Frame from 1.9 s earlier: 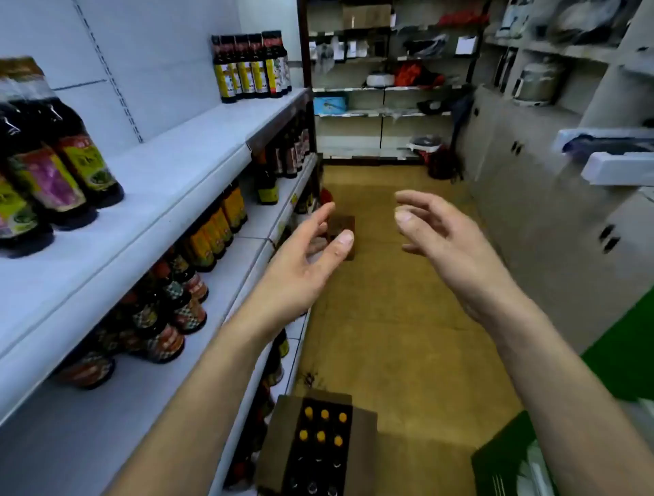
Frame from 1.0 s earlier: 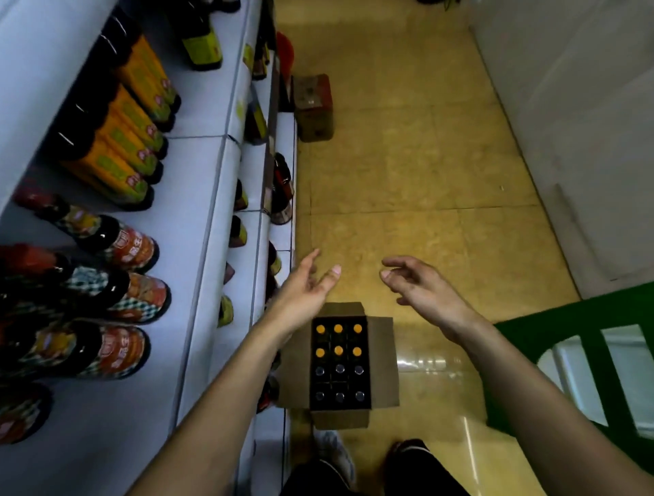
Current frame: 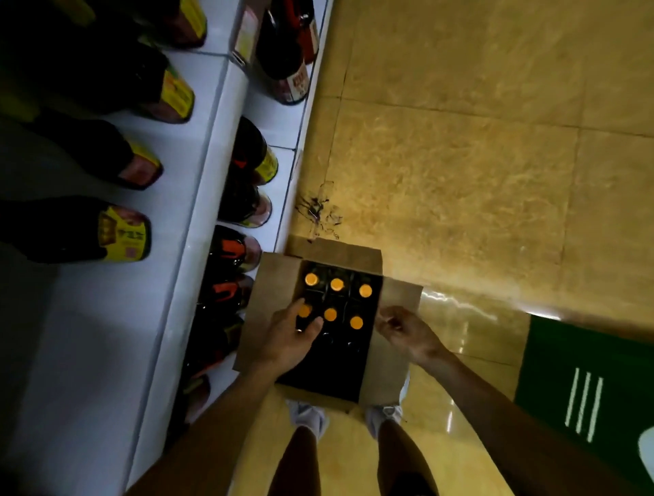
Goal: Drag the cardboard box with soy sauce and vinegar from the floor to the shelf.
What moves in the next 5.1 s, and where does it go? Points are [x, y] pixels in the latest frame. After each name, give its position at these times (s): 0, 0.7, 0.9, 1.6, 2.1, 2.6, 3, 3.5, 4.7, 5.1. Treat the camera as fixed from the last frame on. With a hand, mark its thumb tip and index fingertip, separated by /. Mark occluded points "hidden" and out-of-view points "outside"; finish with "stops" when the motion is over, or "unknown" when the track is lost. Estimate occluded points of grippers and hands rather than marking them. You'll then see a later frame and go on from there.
open cardboard box of bottles: [331, 327] [329, 329] [329, 326] [328, 325] [329, 327] [330, 326] [333, 324] [363, 266] [406, 137] [412, 99]
dark soy sauce bottle with white label: hidden hidden hidden hidden hidden hidden hidden hidden [426, 169] [436, 127]
dark soy sauce bottle with white label: hidden hidden hidden hidden hidden hidden hidden hidden [401, 169] [410, 130]
left hand: [319, 312]/[305, 311] [294, 270]/[277, 246] [280, 277]/[271, 250] [285, 284]/[286, 251] [293, 283]/[289, 279] [295, 286]/[287, 290] [298, 283]/[290, 288] [331, 225]/[323, 229] [375, 75]/[371, 83] [384, 35]/[377, 44]
right hand: [376, 326]/[379, 321] [380, 300]/[410, 288] [384, 290]/[417, 281] [367, 291]/[392, 267] [369, 298]/[380, 293] [370, 300]/[374, 302] [381, 300]/[379, 293] [411, 231]/[415, 235] [461, 85]/[460, 91] [468, 40]/[467, 48]

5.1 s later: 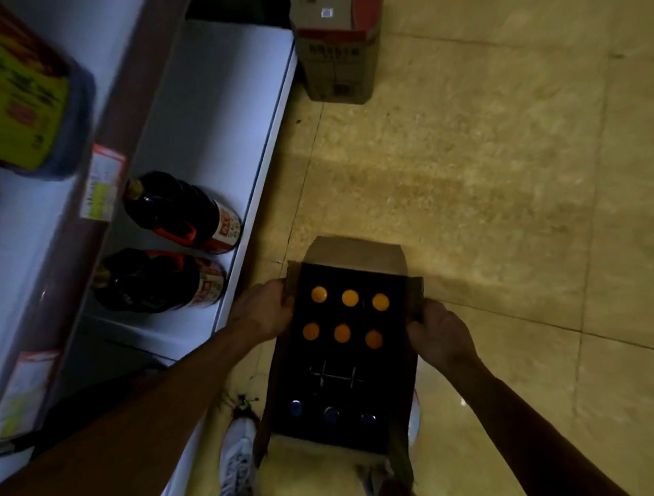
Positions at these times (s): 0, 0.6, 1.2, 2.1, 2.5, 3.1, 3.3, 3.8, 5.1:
open cardboard box of bottles: [342, 353] [357, 269] [356, 268] [361, 262] [359, 257] [365, 216] [365, 217] [364, 227] [362, 250]
dark soy sauce bottle with white label: [368, 419] [374, 378] [380, 338] [381, 338] [380, 336] [389, 288] stops
dark soy sauce bottle with white label: [331, 415] [345, 327] [345, 331] [343, 332] [344, 331] [353, 281] stops
left hand: [293, 296]/[289, 294] [317, 204]/[311, 203] [317, 204]/[312, 205] [323, 205]/[318, 199] [315, 199]/[313, 202] [318, 155]/[314, 162] [309, 153]/[305, 161] [296, 241]/[282, 210] [310, 247]/[309, 238]
right hand: [409, 319]/[410, 320] [437, 224]/[439, 223] [420, 217]/[428, 223] [421, 227]/[424, 235] [425, 223]/[424, 234] [439, 178]/[437, 188] [447, 177]/[443, 185] [457, 228]/[464, 215] [414, 270]/[412, 258]

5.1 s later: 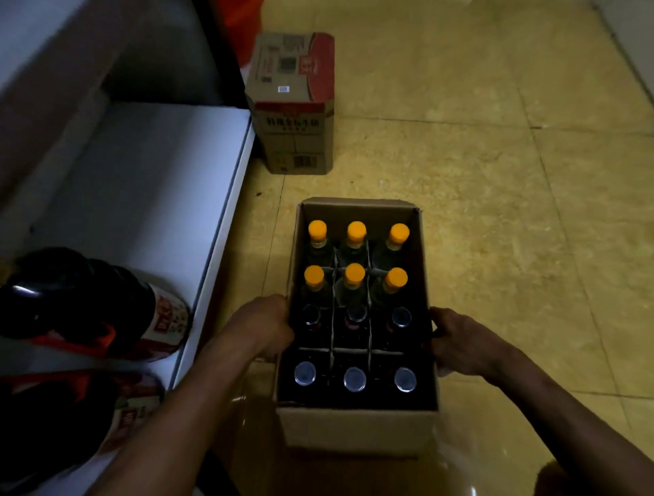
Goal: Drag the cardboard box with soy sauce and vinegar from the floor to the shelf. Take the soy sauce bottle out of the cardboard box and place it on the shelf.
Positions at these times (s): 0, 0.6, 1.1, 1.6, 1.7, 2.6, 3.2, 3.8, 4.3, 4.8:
open cardboard box of bottles: [356, 327] [355, 334] [345, 316] stops
dark soy sauce bottle with white label: [404, 382] [404, 382] [403, 378] [399, 371] [400, 371] [399, 297] [403, 297] [385, 282] [381, 272] [402, 266]
left hand: [287, 333]/[285, 321] [282, 353]/[277, 301] [389, 381]/[402, 344] [401, 400]/[397, 330] [410, 402]/[398, 328] [403, 360]/[379, 298] [436, 386]/[414, 300] unknown
right hand: [430, 347]/[421, 330] [426, 351]/[425, 309] [393, 366]/[385, 346] [397, 367]/[396, 348] [405, 360]/[405, 345] [355, 336]/[400, 278] [409, 297]/[375, 269] [372, 300]/[382, 253] [394, 278]/[388, 247] [408, 277]/[398, 234]

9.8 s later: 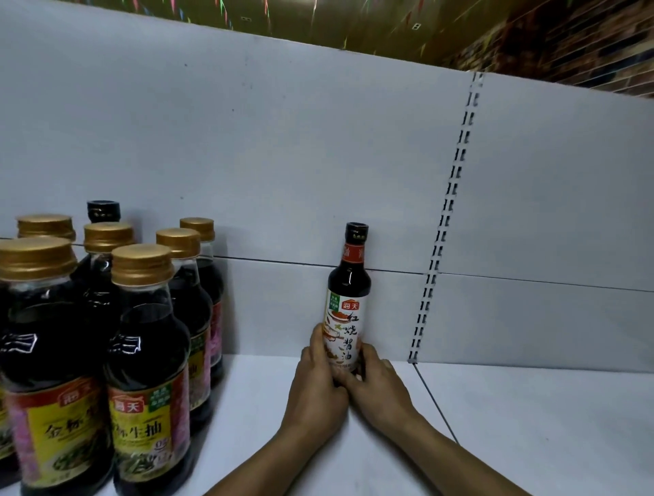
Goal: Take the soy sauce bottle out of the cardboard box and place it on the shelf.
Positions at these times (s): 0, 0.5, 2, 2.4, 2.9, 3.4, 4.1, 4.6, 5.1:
right hand: [329, 361]/[344, 347] [338, 378]/[347, 345] unknown

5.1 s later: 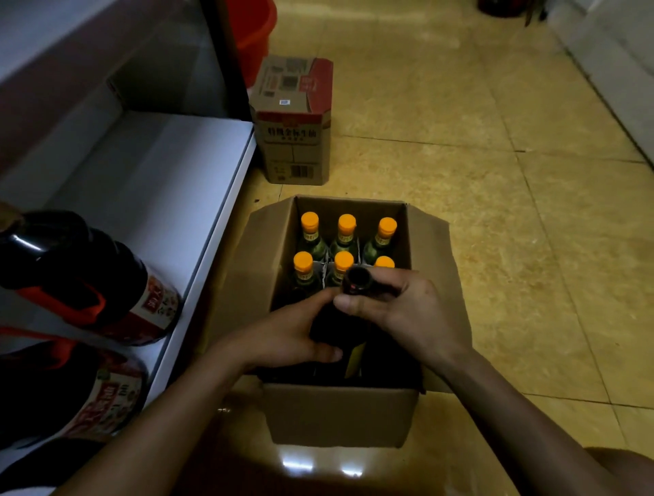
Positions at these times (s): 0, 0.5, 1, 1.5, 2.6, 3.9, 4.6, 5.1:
dark soy sauce bottle with white label: [345, 329] [368, 283] [366, 260] [381, 227] [363, 217] hidden hidden hidden
left hand: [338, 350]/[357, 294] [374, 335]/[365, 275] [380, 312]/[382, 275] [399, 310]/[366, 246] [391, 295]/[375, 254] unknown
right hand: [340, 301]/[341, 288] [386, 217]/[379, 205] [369, 249]/[345, 240] [369, 237]/[375, 204] [363, 244]/[352, 221] unknown

